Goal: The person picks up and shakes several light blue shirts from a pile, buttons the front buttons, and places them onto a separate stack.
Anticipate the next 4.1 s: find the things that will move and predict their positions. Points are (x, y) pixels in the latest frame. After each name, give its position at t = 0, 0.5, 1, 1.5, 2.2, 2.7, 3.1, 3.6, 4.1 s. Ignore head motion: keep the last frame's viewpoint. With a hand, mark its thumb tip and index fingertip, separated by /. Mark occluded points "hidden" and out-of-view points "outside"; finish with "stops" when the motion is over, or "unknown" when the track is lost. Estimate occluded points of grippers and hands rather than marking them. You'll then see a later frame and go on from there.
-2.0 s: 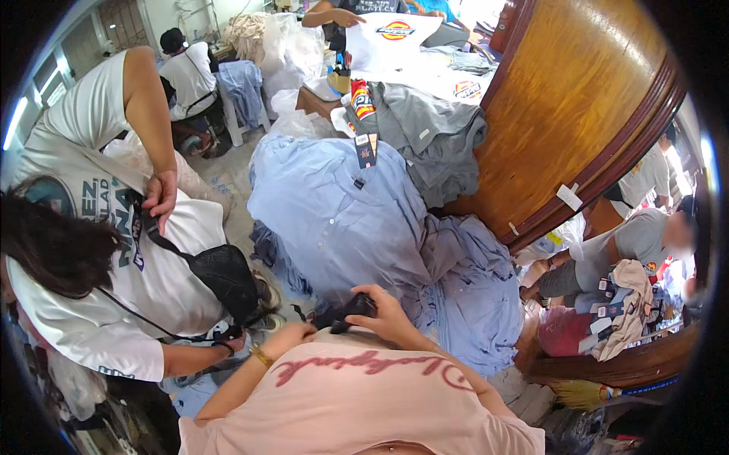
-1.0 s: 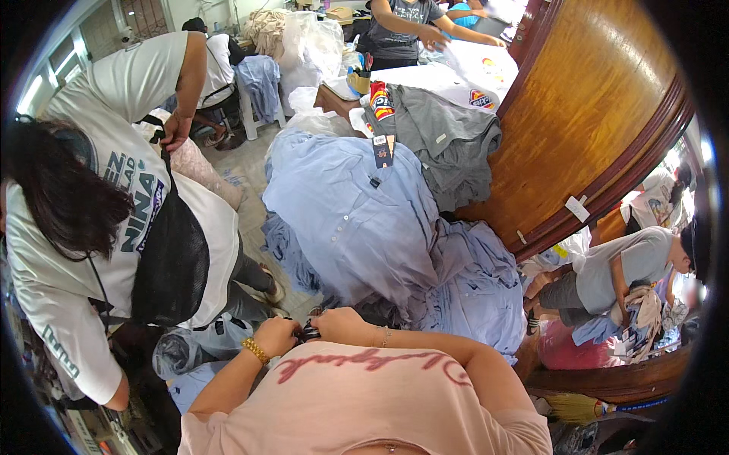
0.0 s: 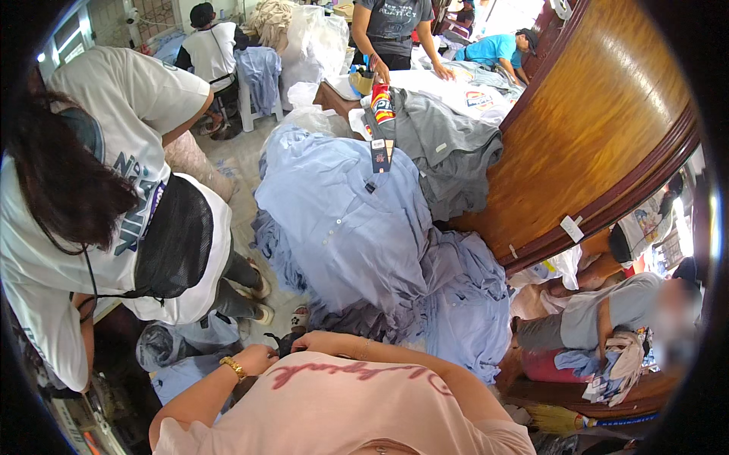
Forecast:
light blue buttoned shirt: (345, 216) (345, 216) (345, 216) (345, 216) (341, 215) (343, 208) (344, 210) (345, 210) (340, 231)
small metal thread snips: hidden hidden (397, 341) (355, 251) (332, 238) (356, 237) (348, 227) (343, 226) (399, 301)
left hand: (277, 359)/(273, 357) (280, 374)/(270, 380) (296, 348)/(290, 325) (329, 232)/(333, 228) (324, 231)/(324, 229) (338, 225)/(342, 222) (341, 217)/(339, 215) (341, 216)/(337, 216) (261, 185)/(254, 179)
right hand: (297, 360)/(295, 355) (293, 372)/(291, 364) (393, 350)/(399, 339) (353, 258)/(356, 246) (333, 244)/(341, 245) (357, 241)/(357, 240) (347, 230)/(357, 233) (342, 227)/(352, 231) (390, 297)/(396, 301)

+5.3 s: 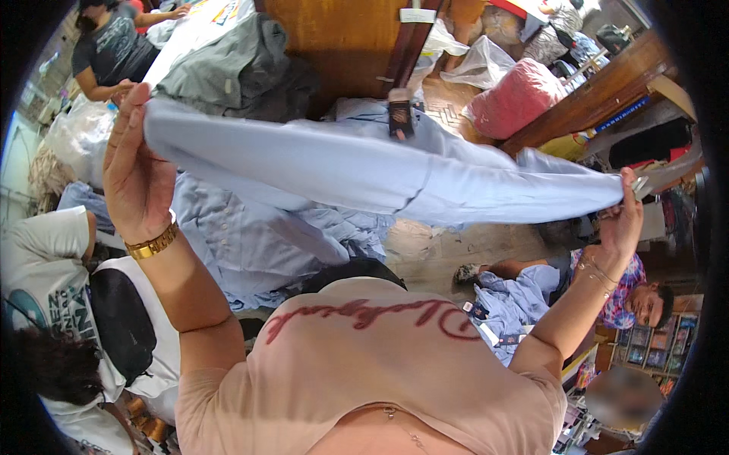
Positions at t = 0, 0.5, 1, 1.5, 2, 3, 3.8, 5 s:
light blue buttoned shirt: (382, 173) (477, 136) (421, 138) (330, 162) stops
small metal thread snips: (639, 185) (586, 149) hidden hidden hidden hidden hidden (295, 236)
left hand: (132, 121)/(140, 86) (343, 33)/(344, 20) (312, 136)/(320, 133) (318, 167)/(316, 154) (299, 266)/(299, 259) (217, 343)/(214, 348) (316, 381)/(318, 383) (222, 217)/(230, 210)
right hand: (623, 175)/(625, 165) (580, 152)/(579, 145) (471, 201)/(471, 195) (455, 219)/(455, 215) (375, 191)/(375, 188) (332, 204)/(327, 198) (273, 198)/(260, 191) (287, 237)/(287, 235)

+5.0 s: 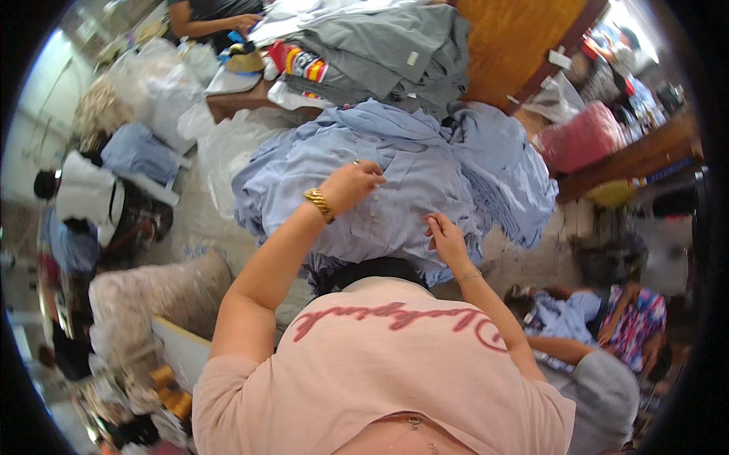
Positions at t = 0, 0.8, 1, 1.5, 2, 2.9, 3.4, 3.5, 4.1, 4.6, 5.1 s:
light blue buttoned shirt: (376, 193) (375, 189) (371, 191) (376, 196) (374, 189) (373, 199) (391, 96) (396, 92) (365, 82) (370, 201) (365, 204)
small metal thread snips: (436, 225) (387, 203) (382, 199) (380, 263) (416, 269) (474, 278) (513, 258) (522, 252) (587, 209) (457, 294) (434, 308)
left hand: (373, 188)/(382, 184) (374, 188)/(374, 185) (374, 183)/(375, 180) (287, 140)/(277, 113) (359, 177)/(370, 164) (258, 212)/(253, 218) (159, 11)/outside outside (190, 85)/(181, 66) (246, 222)/(246, 223) (350, 242)/(359, 237)
right hand: (429, 225)/(426, 222) (385, 211)/(393, 209) (384, 204)/(392, 206) (383, 267)/(377, 258) (381, 253)/(370, 243) (465, 272)/(467, 275) (649, 151)/(638, 152) (658, 125)/(647, 130) (574, 193)/(571, 185) (446, 286)/(447, 287) (433, 292)/(435, 295)

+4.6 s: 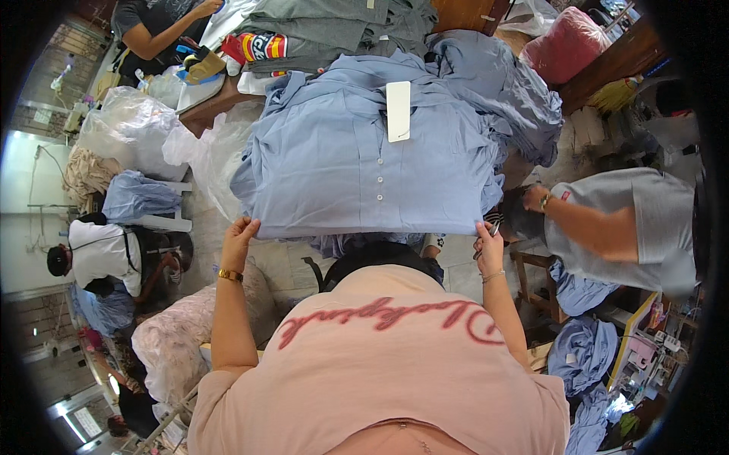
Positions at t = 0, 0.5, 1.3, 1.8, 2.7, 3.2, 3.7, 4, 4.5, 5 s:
light blue buttoned shirt: (376, 159) (372, 164) (377, 169) (378, 170) (371, 170) (361, 167) (475, 19) (518, 38) (548, 214) (561, 74)
small metal thread snips: (493, 230) (474, 250) (481, 238) (479, 237) (493, 240) (541, 211) hidden hidden (674, 146) (638, 140)
left hand: (257, 221)/(258, 223) (368, 206)/(376, 198) (366, 138)/(373, 126) (360, 198)/(364, 198) (284, 229)/(287, 231) (245, 190)/(253, 192) outside unknown
right hand: (480, 224)/(481, 226) (469, 234)/(471, 236) (469, 237)/(472, 238) (469, 237)/(472, 239) (484, 236)/(486, 241) (531, 204)/(528, 211) unknown

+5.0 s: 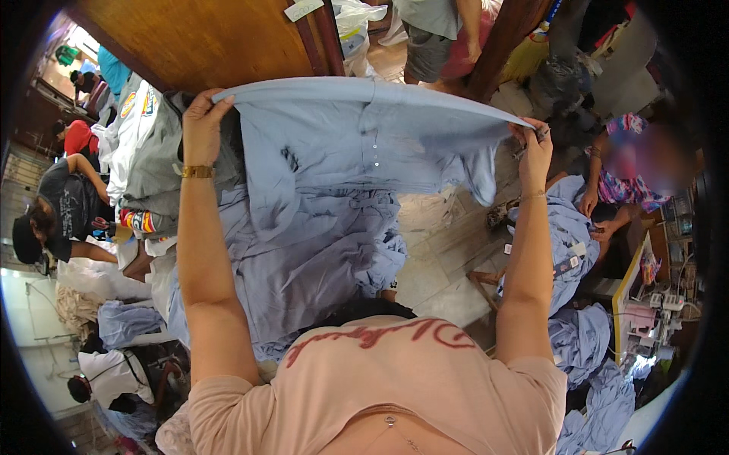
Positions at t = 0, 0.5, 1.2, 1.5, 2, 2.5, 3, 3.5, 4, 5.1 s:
light blue buttoned shirt: (370, 136) (379, 125) (305, 194) stops
light blue buttoned shirt: (308, 262) (308, 262) (308, 262) (308, 262) (275, 253) (278, 258) (166, 265) (177, 300) (112, 289) (224, 304)
small metal thread snips: (540, 132) (486, 184) (419, 242) (396, 260) (399, 254) (406, 244) hidden hidden hidden (289, 291)
left hand: (228, 98)/(227, 92) (289, 180)/(292, 172) (268, 211)/(270, 203) (192, 308)/(183, 302) (201, 317)/(203, 317) (183, 296)/(198, 291) (42, 312)/(37, 301) (66, 336)/(64, 320) (47, 334)/(47, 320) (226, 316)/(221, 307)
right hand: (528, 124)/(525, 121) (452, 173)/(450, 172) (428, 213)/(427, 211) (386, 263)/(388, 259) (366, 285)/(372, 291) (387, 238)/(392, 246) unknown

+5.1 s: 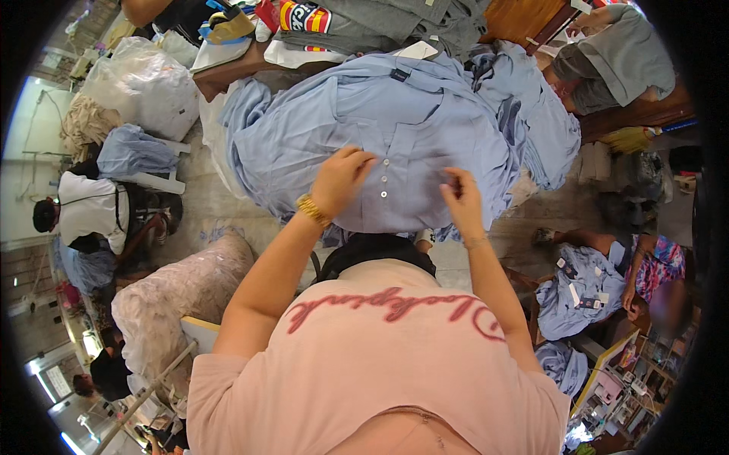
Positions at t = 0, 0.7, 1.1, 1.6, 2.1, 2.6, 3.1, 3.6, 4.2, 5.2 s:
small metal thread snips: (452, 182) (405, 178) (400, 170) (391, 163) (392, 182) (421, 185) (409, 213) (398, 239) (404, 246) (403, 155)
left hand: (374, 168)/(371, 156) (376, 162)/(371, 158) (377, 163)/(372, 163) (379, 161)/(375, 160) (383, 161)/(379, 162) (214, 204)/(202, 200) (375, 195)/(377, 166) (366, 239)/(372, 241) (379, 222)/(383, 219) (372, 153)/(377, 135)
right hand: (446, 188)/(448, 171) (405, 193)/(409, 177) (404, 181)/(407, 168) (397, 172)/(401, 163) (395, 189)/(401, 180) (418, 186)/(416, 179) (397, 158)/(389, 148) (398, 235)/(396, 227) (406, 237)/(395, 230) (401, 159)/(392, 150)

